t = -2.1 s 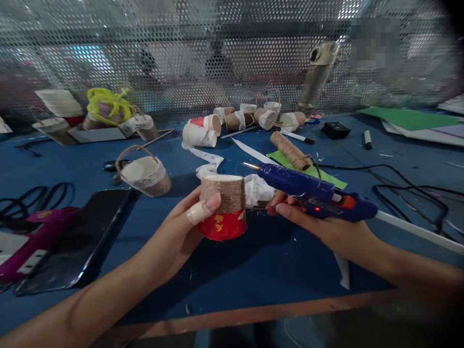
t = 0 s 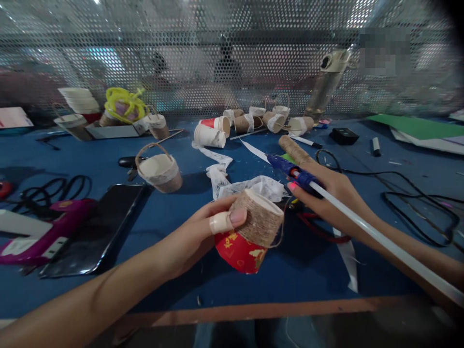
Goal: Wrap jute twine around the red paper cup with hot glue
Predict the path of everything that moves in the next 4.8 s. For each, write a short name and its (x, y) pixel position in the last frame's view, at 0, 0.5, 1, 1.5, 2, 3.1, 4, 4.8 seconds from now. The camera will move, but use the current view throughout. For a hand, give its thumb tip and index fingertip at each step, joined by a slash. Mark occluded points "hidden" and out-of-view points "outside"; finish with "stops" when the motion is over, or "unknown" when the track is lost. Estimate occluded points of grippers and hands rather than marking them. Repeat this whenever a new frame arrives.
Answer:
red paper cup partly wrapped in twine: (249, 231) (264, 259) (263, 257) (248, 226) (231, 203) (235, 202) (233, 199) (233, 199)
blue hot glue gun: (296, 175) (278, 169) (274, 172) (296, 170) hidden (334, 242) (328, 238) (327, 233)
left hand: (248, 214)/(269, 205) (268, 243)/(291, 229) (265, 245)/(287, 233) (244, 200)/(267, 200) (224, 181)/(242, 184) (236, 192)/(242, 181) (236, 191)/(239, 177) (223, 180)/(238, 178)
right hand: (292, 185)/(289, 177) (292, 187)/(279, 164) (289, 190)/(276, 167) (291, 188)/(290, 175) unknown

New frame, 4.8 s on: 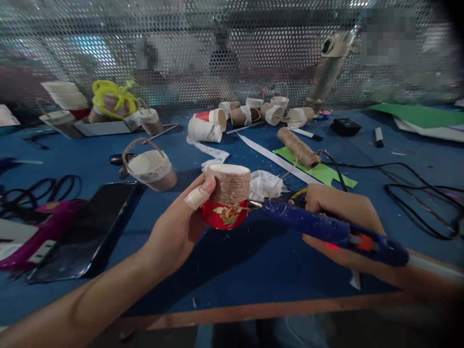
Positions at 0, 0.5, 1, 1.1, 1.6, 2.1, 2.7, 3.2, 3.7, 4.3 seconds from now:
red paper cup partly wrapped in twine: (227, 196) (228, 196) (228, 198) (228, 198) (227, 197) (227, 197) (227, 197) (226, 195) (237, 199) (238, 200)
blue hot glue gun: (328, 230) (328, 231) (327, 229) (328, 230) (327, 228) (327, 228) (325, 229) (327, 220) (320, 190) (332, 182)
left hand: (216, 177)/(233, 174) (216, 176)/(230, 174) (215, 171)/(231, 173) (215, 174)/(229, 174) (213, 170)/(225, 172) (209, 173)/(228, 172) (213, 173)/(229, 168) (211, 171)/(226, 170) (227, 178)/(237, 173) (225, 182)/(236, 175)
right hand: (301, 225)/(325, 230) (302, 226)/(323, 231) (299, 223)/(322, 229) (300, 225)/(322, 231) (300, 223)/(325, 230) (300, 224)/(325, 230) (299, 225)/(322, 231) (301, 217)/(324, 223) (280, 217)/(277, 197) (285, 207)/(292, 205)

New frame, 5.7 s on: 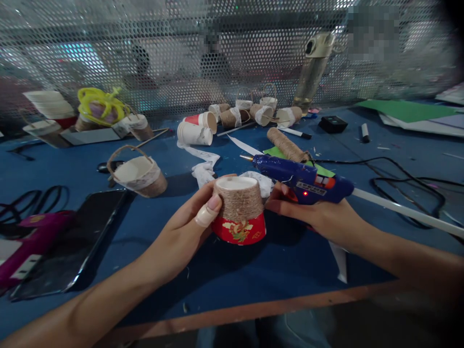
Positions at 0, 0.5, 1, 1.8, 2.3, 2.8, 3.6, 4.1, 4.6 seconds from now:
red paper cup partly wrapped in twine: (239, 210) (242, 213) (242, 214) (235, 210) (239, 215) (231, 218) (220, 222) (218, 209) (213, 198)
blue hot glue gun: (302, 179) (301, 181) (300, 183) (299, 187) (297, 191) (303, 192) (296, 187) (297, 188) (310, 193)
left hand: (217, 194)/(233, 176) (220, 199)/(237, 179) (219, 201)/(235, 184) (225, 195)/(239, 184) (230, 203)/(243, 185) (230, 203)/(244, 190) (198, 206)/(233, 179) (204, 191)/(228, 180) (204, 182)/(218, 181)

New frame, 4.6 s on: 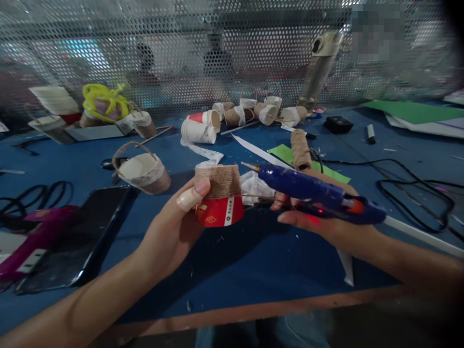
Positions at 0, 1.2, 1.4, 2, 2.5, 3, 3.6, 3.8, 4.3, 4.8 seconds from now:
blue hot glue gun: (318, 193) (316, 212) (316, 212) (321, 221) stops
left hand: (210, 179)/(224, 179) (203, 178)/(218, 166) (203, 181)/(217, 165) (209, 181)/(221, 168) (211, 183)/(219, 166) (209, 181)/(218, 165) (204, 181)/(217, 163) (204, 181)/(217, 162) (203, 179)/(219, 168) (200, 176)/(211, 178)
right hand: (277, 216)/(289, 206) (292, 217)/(309, 222) (293, 216)/(307, 222) (290, 220)/(313, 228) (290, 218)/(311, 225) stops

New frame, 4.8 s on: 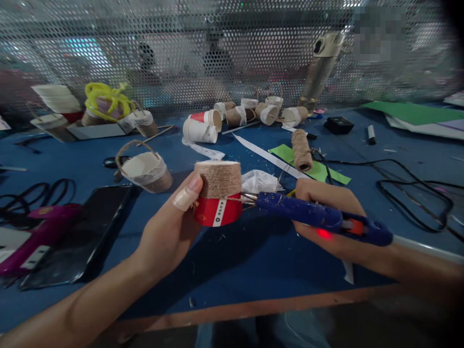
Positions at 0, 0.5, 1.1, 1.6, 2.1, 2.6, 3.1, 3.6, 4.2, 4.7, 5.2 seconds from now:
red paper cup partly wrapped in twine: (218, 193) (223, 195) (219, 193) (222, 192) (224, 190) (220, 191) (228, 195) (234, 198) (238, 204) (242, 205) (246, 205)
blue hot glue gun: (320, 217) (322, 222) (319, 214) (320, 220) (317, 223) (314, 212) (328, 196) (319, 194) (330, 179) (319, 178) (312, 179)
left hand: (203, 174)/(214, 177) (210, 177)/(225, 170) (206, 173)/(220, 177) (213, 176)/(225, 167) (222, 183)/(221, 166) (211, 177)/(222, 169) (218, 181)/(226, 170) (228, 186)/(234, 172) (238, 193)/(236, 177) (238, 193)/(243, 181) (238, 193)/(247, 183)
right hand: (292, 216)/(313, 221) (291, 220)/(314, 226) (293, 215)/(312, 222) (290, 218)/(315, 225) (288, 220)/(312, 226) (292, 210)/(314, 219) (291, 198)/(298, 200) (273, 213)/(281, 203) (278, 205)/(288, 206) stops

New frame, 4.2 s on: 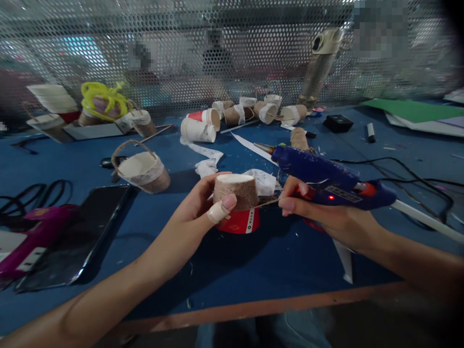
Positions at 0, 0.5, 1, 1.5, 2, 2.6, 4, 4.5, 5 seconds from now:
red paper cup partly wrapped in twine: (236, 204) (240, 205) (244, 205) (246, 206) (246, 211) (245, 207) (253, 256) (252, 246) (244, 230)
blue hot glue gun: (328, 178) (318, 177) (311, 178) (309, 179) (307, 182) (305, 180) (249, 157) (237, 161) (247, 154)
left hand: (235, 193)/(234, 177) (235, 193)/(241, 181) (236, 193)/(245, 183) (234, 197)/(245, 179) (237, 202)/(246, 182) (241, 202)/(245, 183) (251, 258)/(273, 209) (251, 236)/(272, 213) (236, 211)/(256, 198)
right hand: (276, 205)/(286, 206) (275, 205)/(284, 208) (273, 205)/(284, 209) (272, 204)/(287, 203) (271, 207)/(283, 204) (271, 203)/(280, 207) (260, 163)/(255, 154) (253, 155)/(250, 158) (258, 158)/(255, 153)

